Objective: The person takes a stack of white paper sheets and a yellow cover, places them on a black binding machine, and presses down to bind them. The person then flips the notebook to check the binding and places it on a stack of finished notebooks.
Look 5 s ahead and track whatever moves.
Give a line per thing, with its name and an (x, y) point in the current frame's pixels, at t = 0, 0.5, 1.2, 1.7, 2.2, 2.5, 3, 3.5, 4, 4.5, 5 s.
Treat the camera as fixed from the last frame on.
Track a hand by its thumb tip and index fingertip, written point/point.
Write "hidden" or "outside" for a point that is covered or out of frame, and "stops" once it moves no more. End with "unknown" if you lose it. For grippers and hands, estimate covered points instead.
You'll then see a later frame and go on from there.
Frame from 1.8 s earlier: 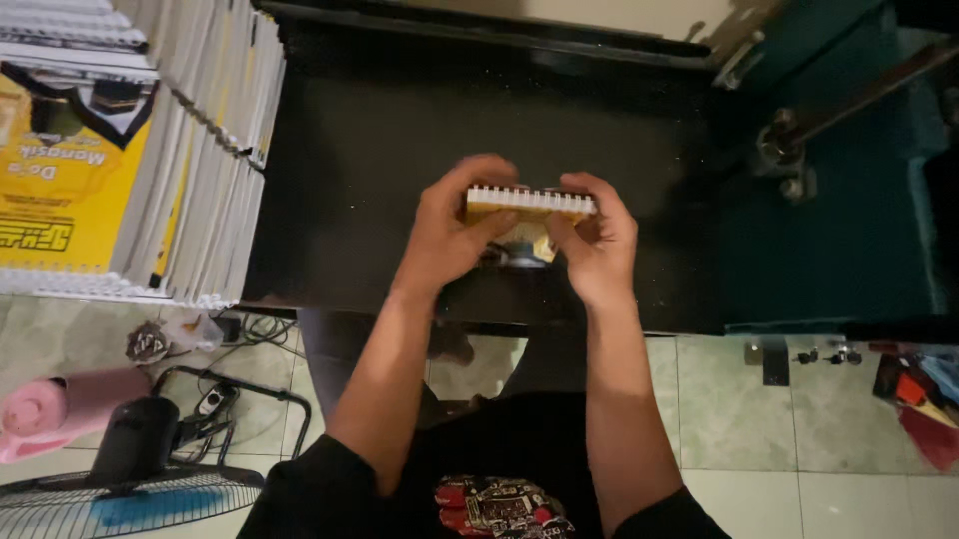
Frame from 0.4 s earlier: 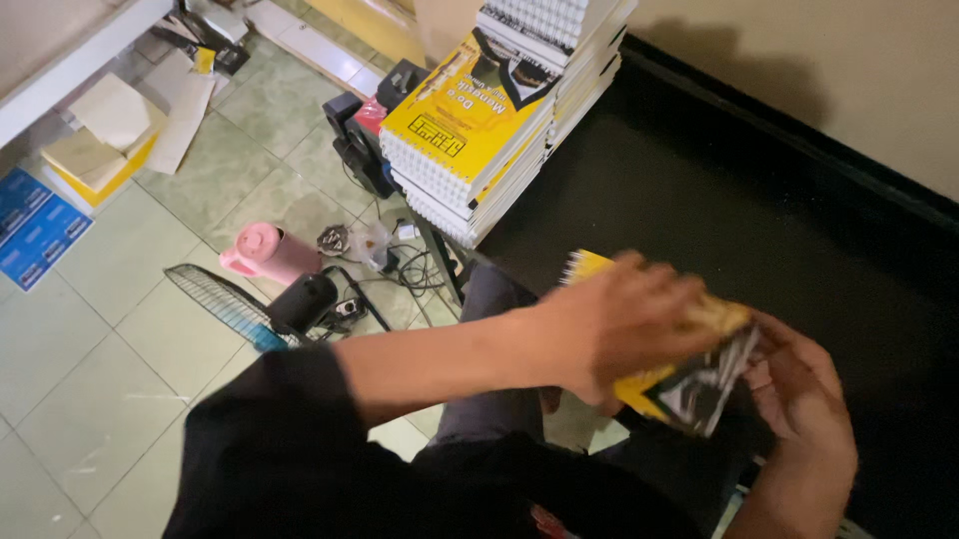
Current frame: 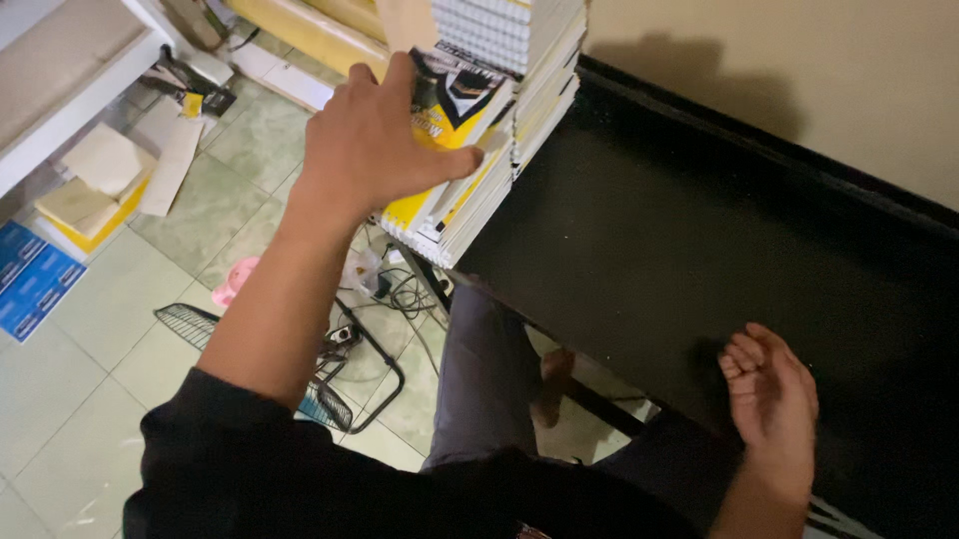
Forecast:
spiral notebook with yellow cover: (424, 142) outside hidden hidden hidden hidden hidden hidden (264, 199) stops
spiral notebook with yellow cover: hidden hidden hidden hidden hidden hidden hidden outside (612, 330) (527, 377) (483, 391)
left hand: (480, 163)/(412, 87) (943, 168)/(919, 40) (446, 221)/(417, 164) outside outside unknown
right hand: (772, 356)/(751, 335) outside (718, 367)/(709, 352) outside unknown

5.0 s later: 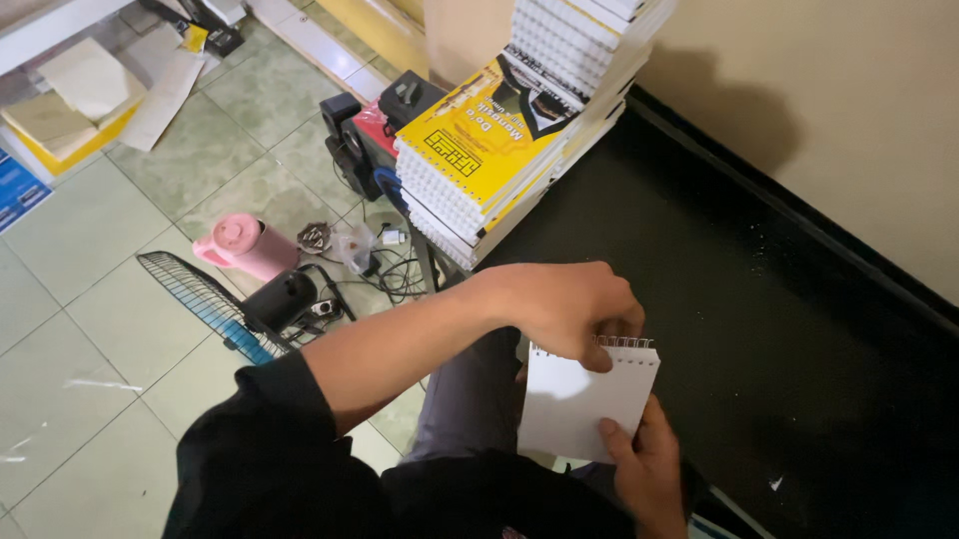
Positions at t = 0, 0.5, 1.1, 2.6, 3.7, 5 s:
spiral notebook with yellow cover: (587, 401) (655, 397) (722, 332) (771, 271) (811, 352) (801, 415)
left hand: (604, 374)/(618, 357) (639, 342)/(643, 337) (655, 392)/(678, 330) (708, 312)/(722, 282) (697, 397)/(743, 399) (722, 409)/(728, 421)
right hand: (609, 427)/(621, 393) (661, 451)/(680, 421) (707, 394)/(784, 383) (735, 334)/(757, 315) (748, 406)/(780, 371) (775, 431)/(762, 387)

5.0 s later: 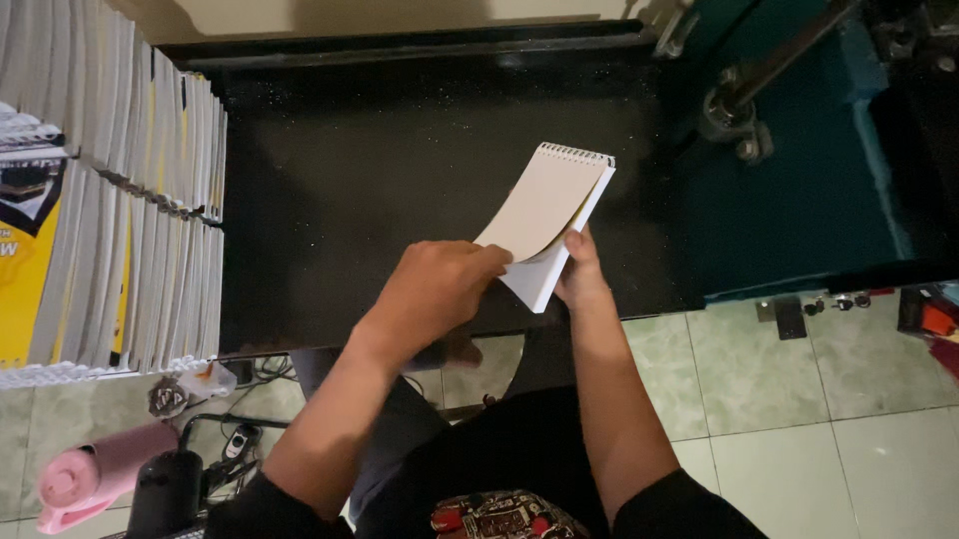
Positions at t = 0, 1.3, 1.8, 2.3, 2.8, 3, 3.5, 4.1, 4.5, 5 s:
spiral notebook with yellow cover: (547, 222) (530, 260) (483, 259) (461, 251) (459, 351) (390, 372) outside outside outside hidden
left hand: (496, 272)/(508, 276) (533, 228)/(530, 221) (504, 258)/(485, 208) (436, 245)/(426, 233) (426, 404)/(469, 333) (415, 445)/(419, 331) (59, 288)/outside (88, 247)/outside (119, 258)/outside (114, 236)/(102, 226)
right hand: (569, 233)/(547, 201) (548, 277)/(520, 265) (500, 271)/(512, 234) (516, 265)/(510, 244) (507, 315)/(474, 318) (495, 274)/(454, 238) (529, 227)/(514, 219) (529, 230)/(513, 221) (521, 241)/(510, 226) (485, 250)/(481, 240)

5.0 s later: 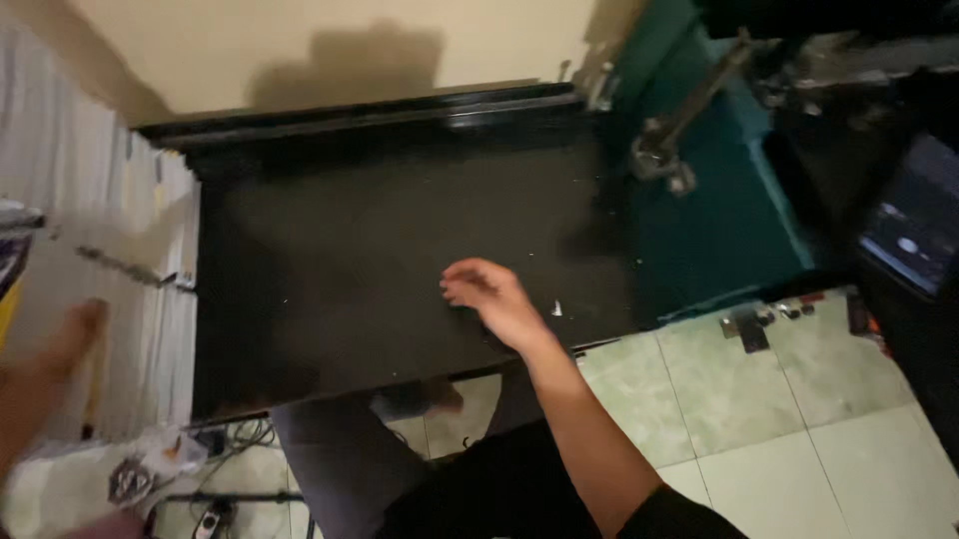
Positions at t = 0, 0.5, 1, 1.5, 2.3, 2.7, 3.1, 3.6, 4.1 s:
spiral notebook with yellow cover: hidden outside outside outside outside (713, 330) (453, 311) (439, 329) (428, 253)
left hand: (87, 308)/(73, 300) (594, 289)/(590, 216) outside outside unknown
right hand: (453, 293)/(448, 285) (636, 242)/(635, 170) outside outside unknown

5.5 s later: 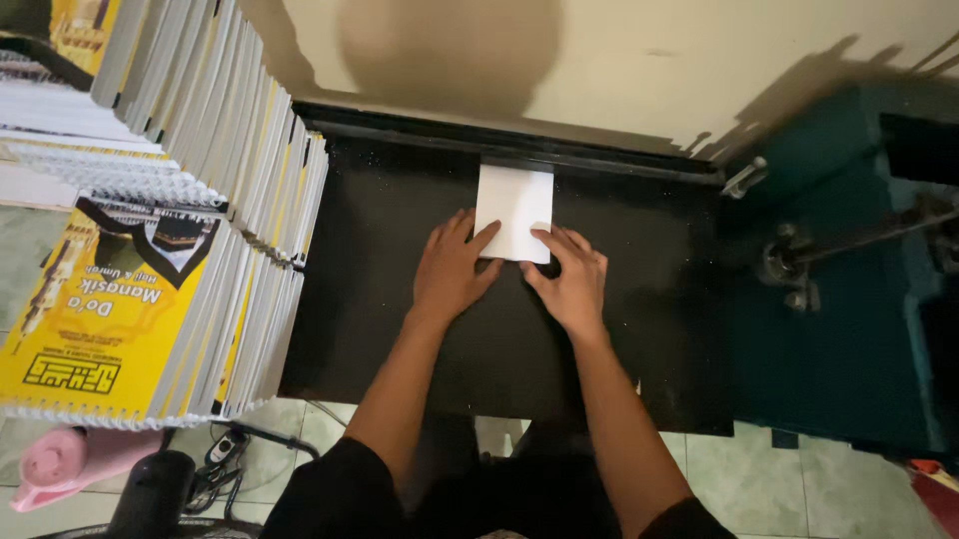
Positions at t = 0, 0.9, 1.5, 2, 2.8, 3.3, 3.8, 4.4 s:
spiral notebook with yellow cover: (514, 213) (509, 246) (577, 397) (594, 420) (583, 442) (548, 426) (584, 403) (499, 444)
left hand: (500, 271)/(500, 233) (497, 299)/(466, 239) (534, 468)/(529, 422) (513, 477)/(553, 454) (498, 492)/(520, 486) (461, 479)/(454, 488) (571, 523)/(568, 451) (498, 458)/(497, 435)
right hand: (522, 270)/(533, 241) (522, 313)/(557, 268) (572, 446)/(592, 339) (582, 506)/(622, 368) (592, 535)/(625, 377) (587, 522)/(620, 371) outside/(559, 403) (562, 479)/(560, 458)

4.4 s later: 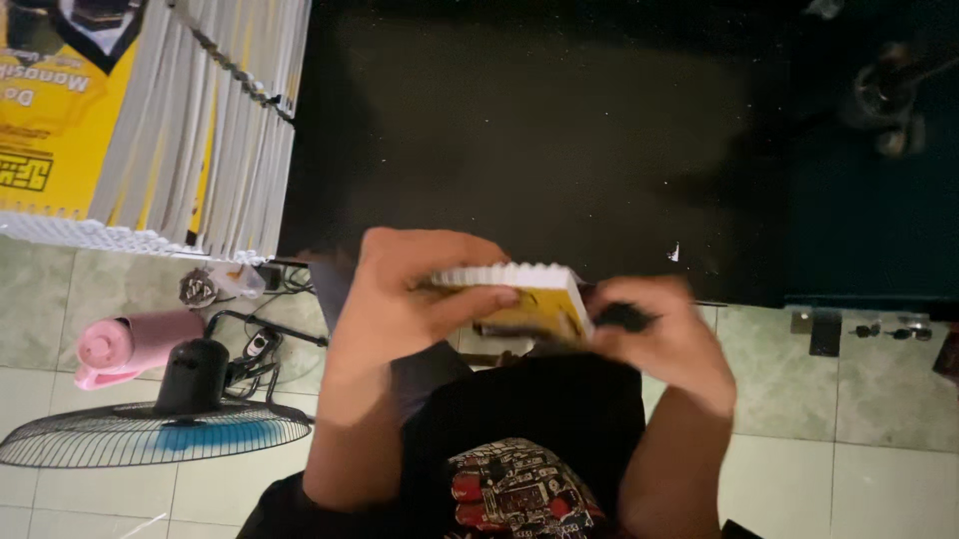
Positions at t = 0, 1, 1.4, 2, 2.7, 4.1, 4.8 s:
spiral notebook with yellow cover: (517, 304) (552, 211) (508, 239) (212, 206) outside hidden hidden
left hand: (513, 306)/(512, 279) (502, 221)/(452, 145) (520, 360)/(480, 271) (300, 396)/(168, 277) outside unknown
right hand: (587, 349)/(586, 328) (559, 247)/(578, 216) (517, 270)/(537, 219) (543, 237)/(515, 224) (853, 311)/(863, 293) outside outside

